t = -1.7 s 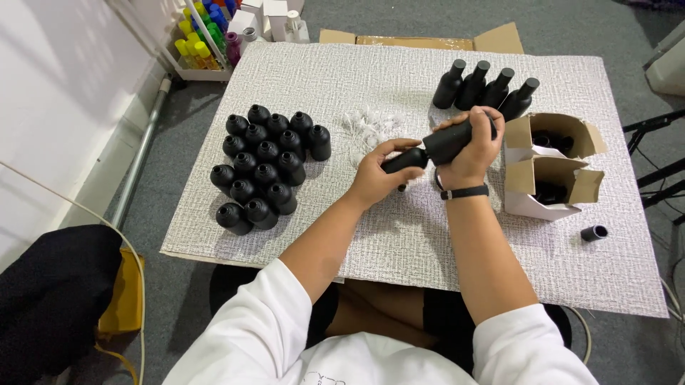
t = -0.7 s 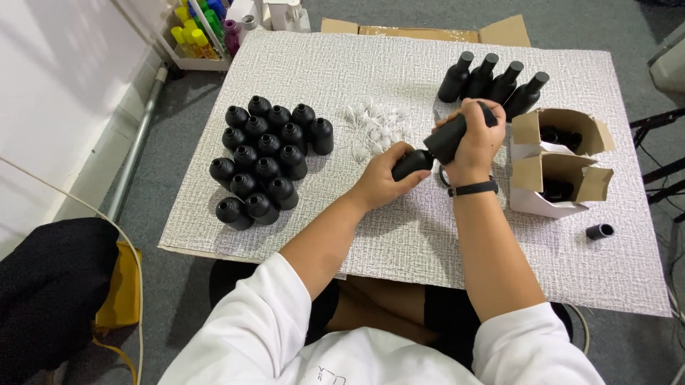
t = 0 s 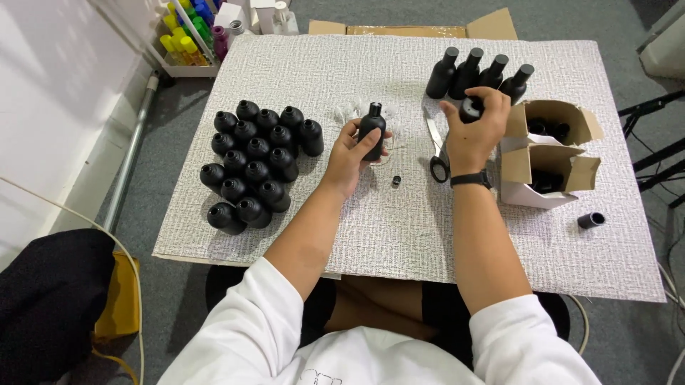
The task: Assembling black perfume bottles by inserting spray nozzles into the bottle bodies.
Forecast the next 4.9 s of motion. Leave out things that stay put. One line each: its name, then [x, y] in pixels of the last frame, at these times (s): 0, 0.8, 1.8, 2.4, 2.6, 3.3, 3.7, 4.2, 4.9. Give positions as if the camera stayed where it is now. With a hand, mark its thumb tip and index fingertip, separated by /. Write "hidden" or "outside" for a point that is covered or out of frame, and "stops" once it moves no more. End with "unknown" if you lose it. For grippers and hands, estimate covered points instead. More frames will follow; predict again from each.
black perfume bottle: [371, 134] [375, 138] [388, 124] [384, 105] [395, 103] [404, 99] [402, 96] stops
left hand: [376, 130]/[372, 126] [370, 126]/[382, 134] [385, 94]/[402, 118] [361, 94]/[393, 85] [373, 100]/[383, 82] [371, 107]/[370, 93] [373, 104]/[369, 88] [370, 104]/[367, 86] [369, 99]/[366, 77]
right hand: [442, 96]/[469, 91] [423, 106]/[428, 97] [415, 100]/[400, 104] [385, 115]/[392, 99] [392, 111]/[405, 90] [397, 111]/[420, 73] [412, 103]/[427, 71] [403, 110]/[431, 69] [414, 103]/[426, 77]

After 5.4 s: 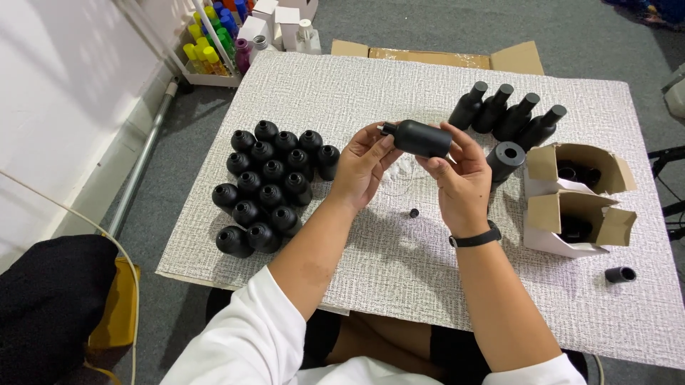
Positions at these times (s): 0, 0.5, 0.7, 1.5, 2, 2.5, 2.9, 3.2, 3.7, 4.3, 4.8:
black perfume bottle: [420, 139] [421, 139] [421, 142] [410, 141] [403, 144] [396, 150] [393, 154] [397, 153] [411, 156] [427, 149] [424, 141]
left hand: [388, 139]/[387, 124] [389, 141]/[390, 123] [390, 140]/[390, 120] [380, 135]/[381, 123] [381, 130]/[382, 116] [378, 129]/[388, 123] [378, 132]/[389, 124] [378, 132]/[387, 124] [393, 139]/[396, 130] [398, 142]/[400, 130] [398, 143]/[398, 125]
right hand: [432, 156]/[448, 123] [442, 152]/[449, 127] [448, 150]/[449, 134] [417, 163]/[432, 131] [424, 155]/[426, 144] [397, 174]/[411, 141] [415, 157]/[399, 155] [409, 164]/[402, 155] [398, 170]/[426, 152] [410, 161]/[446, 137] [440, 145]/[448, 122]

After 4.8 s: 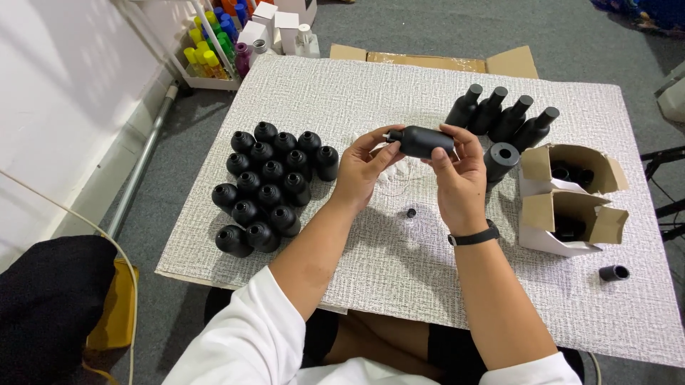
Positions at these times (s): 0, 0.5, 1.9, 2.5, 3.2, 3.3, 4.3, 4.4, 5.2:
black perfume bottle: [423, 142] [418, 144] [380, 144] [385, 149] [387, 152] [387, 152] [396, 147] [397, 147] [403, 153]
small black spray nozzle: [411, 213] [411, 213] [410, 208] [419, 161] [435, 149] [436, 148] [447, 144] [445, 144] [449, 140]
left hand: [397, 144]/[396, 126] [392, 141]/[391, 122] [365, 124]/[376, 137] [380, 131]/[378, 134] [382, 131]/[382, 137] [382, 130]/[381, 138] [399, 150]/[388, 142] [398, 153]/[389, 131] [413, 166]/[406, 138]
right hand: [439, 146]/[446, 124] [418, 160]/[445, 127] [398, 226]/[403, 205] [418, 169]/[422, 152] [446, 151]/[438, 133] [449, 151]/[436, 134] [459, 145]/[448, 131] [455, 147]/[450, 129] [459, 147]/[458, 131]

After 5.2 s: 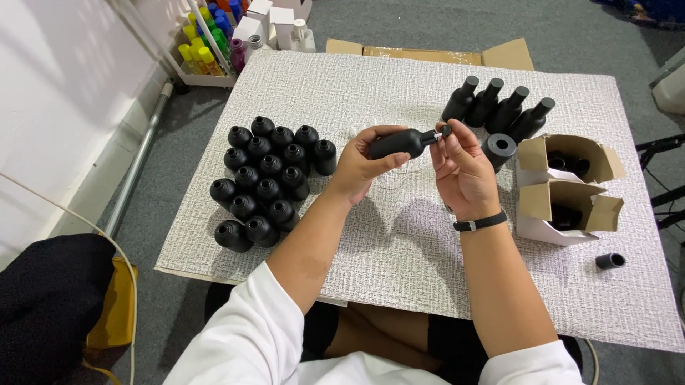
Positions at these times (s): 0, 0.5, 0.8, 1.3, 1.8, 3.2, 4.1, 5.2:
black perfume bottle: [399, 144] [397, 144] [397, 148] [400, 149] [400, 150] [398, 150] [377, 161] [379, 162]
small black spray nozzle: [445, 130] [446, 134] [449, 132] [448, 133] [445, 135] [441, 140] [410, 180] [409, 181]
left hand: [410, 157]/[402, 130] [410, 161]/[401, 128] [412, 162]/[402, 130] [415, 163]/[402, 134] [414, 163]/[402, 131] [416, 165]/[403, 138] [395, 152]/[386, 149] [393, 150]/[386, 148]
right hand: [455, 138]/[454, 121] [452, 141]/[458, 124] [454, 141]/[461, 126] [453, 140]/[460, 127] [451, 141]/[457, 129] [443, 144]/[451, 135] [412, 177]/[408, 164] [410, 169]/[411, 174]

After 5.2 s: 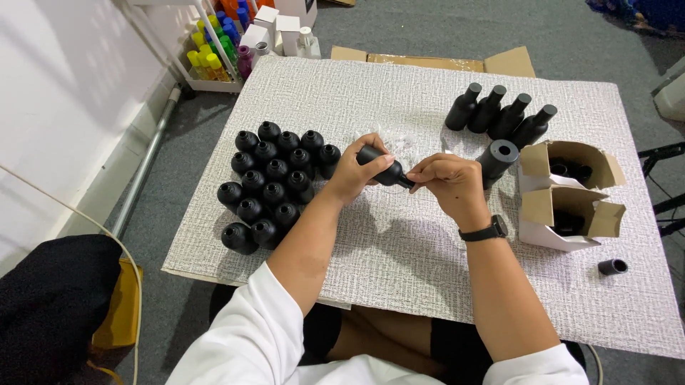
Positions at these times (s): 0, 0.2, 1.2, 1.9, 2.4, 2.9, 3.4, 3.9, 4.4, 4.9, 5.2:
black perfume bottle: [381, 166] [381, 165] [398, 162] [406, 153] [427, 144] [433, 141] [430, 141] [426, 144] [416, 157] [416, 151] [421, 149]
small black spray nozzle: [411, 185] [411, 185] [431, 145] [397, 127] [395, 132] [393, 140] [392, 141] [387, 139] stops
left hand: [395, 154]/[389, 153] [395, 155]/[388, 153] [404, 154]/[403, 157] [413, 163]/[407, 138] [411, 150]/[407, 131] [408, 150]/[404, 130] [405, 150]/[401, 131] [400, 146]/[399, 130] [391, 138]/[389, 130] stops
right hand: [412, 174]/[413, 178] [410, 173]/[412, 177] [439, 147]/[434, 141] [435, 140]/[400, 158] [441, 141]/[439, 134] [445, 139]/[452, 117] [446, 143]/[454, 120] [418, 153]/[444, 140] [398, 164]/[427, 147] [430, 142]/[421, 148] [432, 141]/[432, 137]

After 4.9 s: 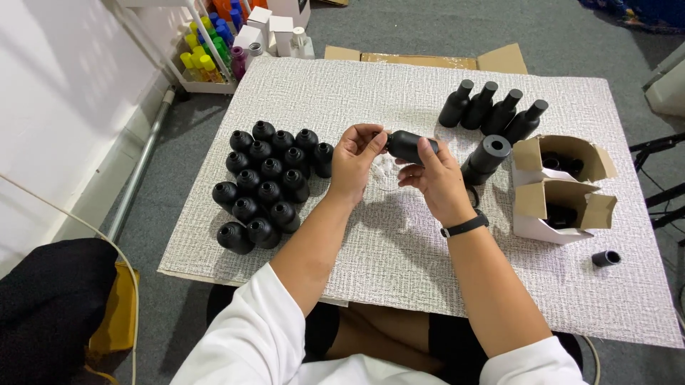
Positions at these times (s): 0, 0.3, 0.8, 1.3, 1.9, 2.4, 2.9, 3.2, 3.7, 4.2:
black perfume bottle: [411, 148] [416, 146] [427, 144] [426, 152] [419, 155] [414, 154] [417, 143] [417, 149] [420, 145] [422, 138]
left hand: [384, 134]/[381, 129] [387, 137]/[384, 130] [399, 145]/[393, 130] [396, 144]/[397, 138] [394, 141]/[395, 161] [389, 139]/[389, 145] [387, 138]/[387, 136] [390, 141]/[391, 135] [393, 142]/[393, 132] [395, 141]/[395, 130]
right hand: [424, 138]/[416, 145] [426, 137]/[427, 134] [430, 138]/[439, 126] [430, 139]/[436, 130] [417, 145]/[424, 134] [433, 135]/[427, 133] [447, 129]/[432, 140] [445, 129]/[419, 145] [423, 141]/[431, 131] [419, 144]/[435, 121]

